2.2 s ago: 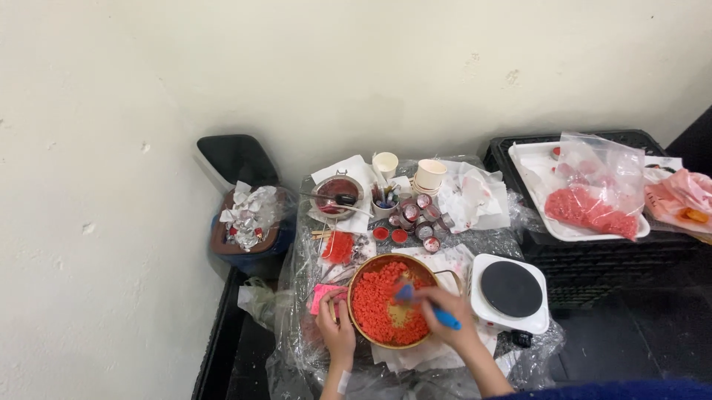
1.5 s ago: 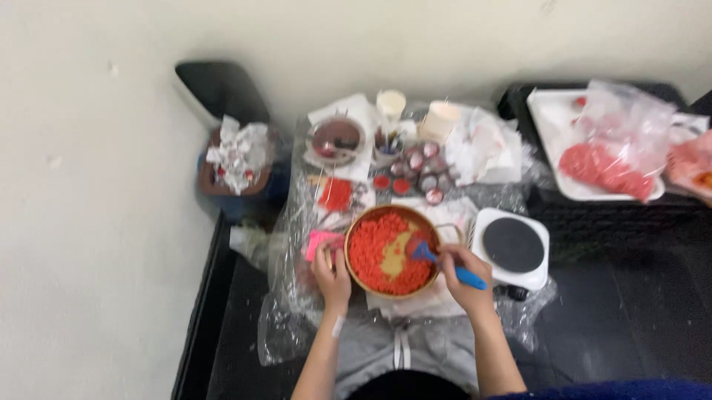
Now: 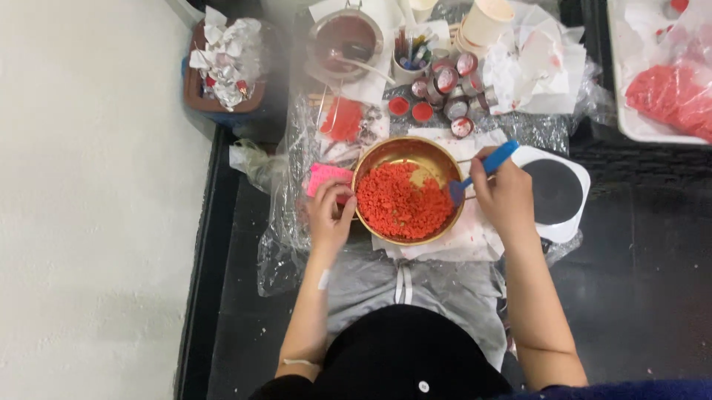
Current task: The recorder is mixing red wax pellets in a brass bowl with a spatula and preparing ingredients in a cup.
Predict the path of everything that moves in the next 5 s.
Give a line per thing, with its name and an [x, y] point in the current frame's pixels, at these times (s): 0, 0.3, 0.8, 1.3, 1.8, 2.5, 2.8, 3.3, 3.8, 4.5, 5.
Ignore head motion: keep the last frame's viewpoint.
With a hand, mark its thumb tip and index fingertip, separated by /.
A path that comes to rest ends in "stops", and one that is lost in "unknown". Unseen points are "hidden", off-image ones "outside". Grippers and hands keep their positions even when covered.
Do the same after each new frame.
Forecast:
brass bowl with two handles: [408, 190] [411, 195] [419, 204] [425, 203] [429, 206] [419, 209] stops
blue spatula: [481, 170] [461, 241] [487, 247] [472, 255] [461, 259] [466, 245] [501, 233] [481, 238] [468, 197] [496, 233] [503, 239]
left hand: [354, 200]/[349, 194] [358, 211]/[350, 200] [383, 237]/[362, 212] [427, 265]/[380, 177] [393, 224]/[371, 191] [396, 254]/[364, 221] [363, 224]/[347, 211] [368, 231]/[350, 220] [373, 233]/[341, 198] [387, 259]/[358, 202] [391, 263]/[362, 207]
right hand: [474, 162]/[480, 158] [455, 225]/[455, 220] [481, 229]/[477, 221] [468, 241]/[464, 228] [448, 255]/[451, 241] [466, 230]/[468, 222] [503, 215]/[499, 211] [482, 225]/[482, 219] [458, 190]/[468, 180] [485, 221]/[482, 220] [494, 225]/[491, 214]

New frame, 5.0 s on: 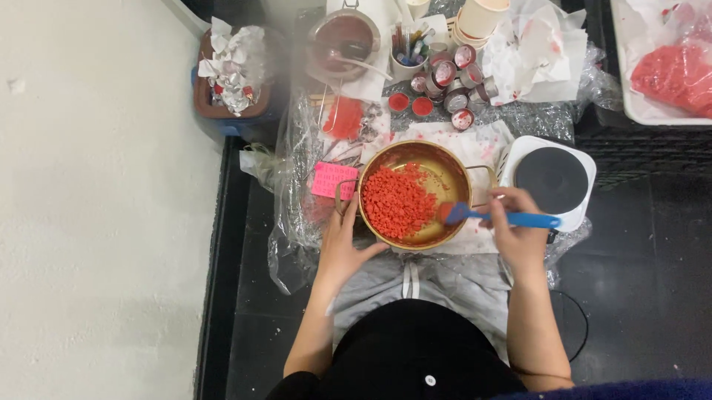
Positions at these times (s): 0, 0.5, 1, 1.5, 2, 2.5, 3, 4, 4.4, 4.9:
blue spatula: [497, 218] [429, 216] [439, 230] [427, 234] [438, 216] [471, 206] [490, 205] [453, 202] [456, 219] [450, 189]
left hand: [386, 247]/[354, 192] [389, 239]/[354, 191] [384, 231]/[354, 200] [383, 230]/[354, 199] [384, 230]/[355, 200] [386, 231]/[356, 201] [385, 231]/[356, 201] [384, 230]/[356, 202] [385, 229]/[357, 202] [366, 228]/[345, 201]
right hand: [488, 204]/[485, 194] [424, 207]/[420, 192] [423, 227]/[420, 213] [423, 224]/[418, 216] [431, 210]/[427, 203] [451, 208]/[449, 195] [480, 193]/[476, 189] [439, 191]/[435, 182] [441, 207]/[440, 198] [436, 181]/[439, 174]

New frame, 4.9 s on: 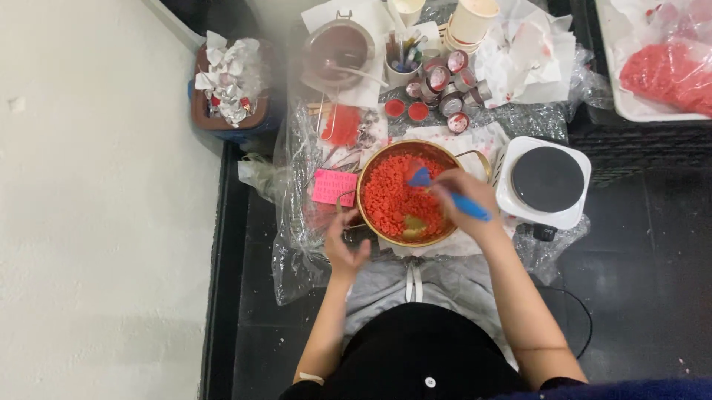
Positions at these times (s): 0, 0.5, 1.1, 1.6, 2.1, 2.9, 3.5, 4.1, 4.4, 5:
blue spatula: [448, 196] [456, 201] [476, 192] [422, 194] [433, 230] [441, 186] [420, 203] [419, 199] [411, 202] [433, 185]
left hand: [368, 238]/[347, 212] [356, 208]/[352, 188] stops
right hand: [435, 189]/[437, 182] [444, 189]/[447, 182] [469, 171]/[463, 170] [406, 190]/[407, 179] [419, 221]/[416, 218] [425, 174]/[424, 165] [407, 191]/[406, 183] [409, 186]/[404, 182] [400, 186]/[395, 188] [422, 167]/[420, 167]

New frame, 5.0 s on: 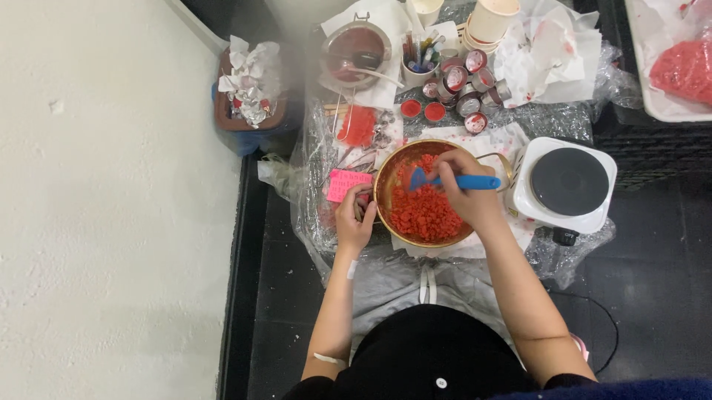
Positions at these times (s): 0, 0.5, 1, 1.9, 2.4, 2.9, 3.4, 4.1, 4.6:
blue spatula: [452, 181] [478, 194] [470, 180] [471, 220] [479, 205] [457, 199] [440, 211] [472, 208] [492, 215]
right hand: [441, 163]/[438, 163] [466, 176]/[460, 177] [457, 170]/[455, 168] [455, 212]/[447, 207] [469, 190]/[460, 186] [447, 184]/[441, 178] [431, 198]/[425, 196] [464, 192]/[459, 188] [482, 198]/[482, 182]

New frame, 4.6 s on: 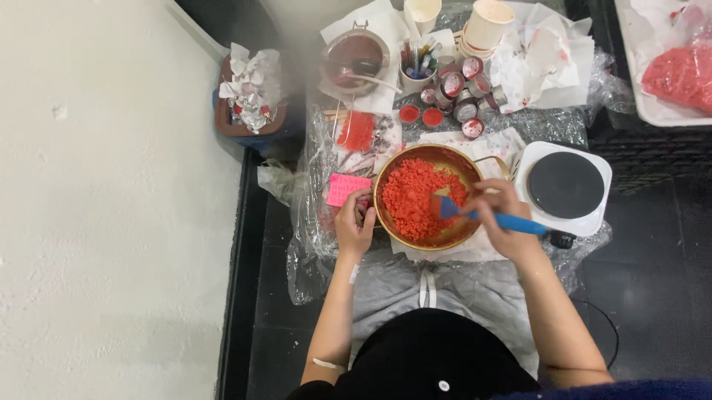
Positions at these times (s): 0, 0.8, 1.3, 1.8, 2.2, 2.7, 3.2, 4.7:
blue spatula: [489, 218] [496, 229] [472, 235] [472, 230] [488, 220] [498, 230] [508, 211] [495, 221]
right hand: [480, 202]/[479, 186] [489, 208]/[478, 206] [460, 224]/[457, 218] [461, 220]/[456, 216] [475, 207]/[472, 206] [483, 216]/[479, 216] [497, 195]/[491, 194] [482, 210]/[476, 211]

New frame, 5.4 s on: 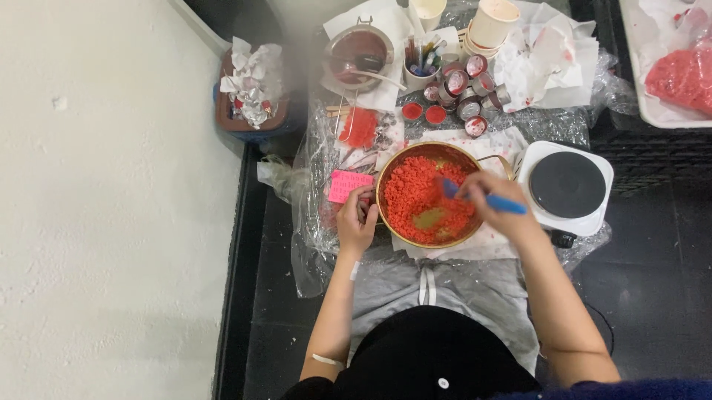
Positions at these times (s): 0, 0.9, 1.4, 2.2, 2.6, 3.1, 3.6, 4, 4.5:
blue spatula: [482, 198] [458, 215] [443, 221] [460, 176] [434, 195] [449, 222] [445, 225] [445, 219] [472, 202]
right hand: [469, 189]/[465, 188] [450, 205]/[444, 202] [430, 217]/[427, 212] [450, 162]/[447, 161] [422, 190]/[419, 189] [435, 212]/[429, 208] [434, 212]/[428, 211] [434, 206]/[426, 205] [463, 185]/[457, 188]

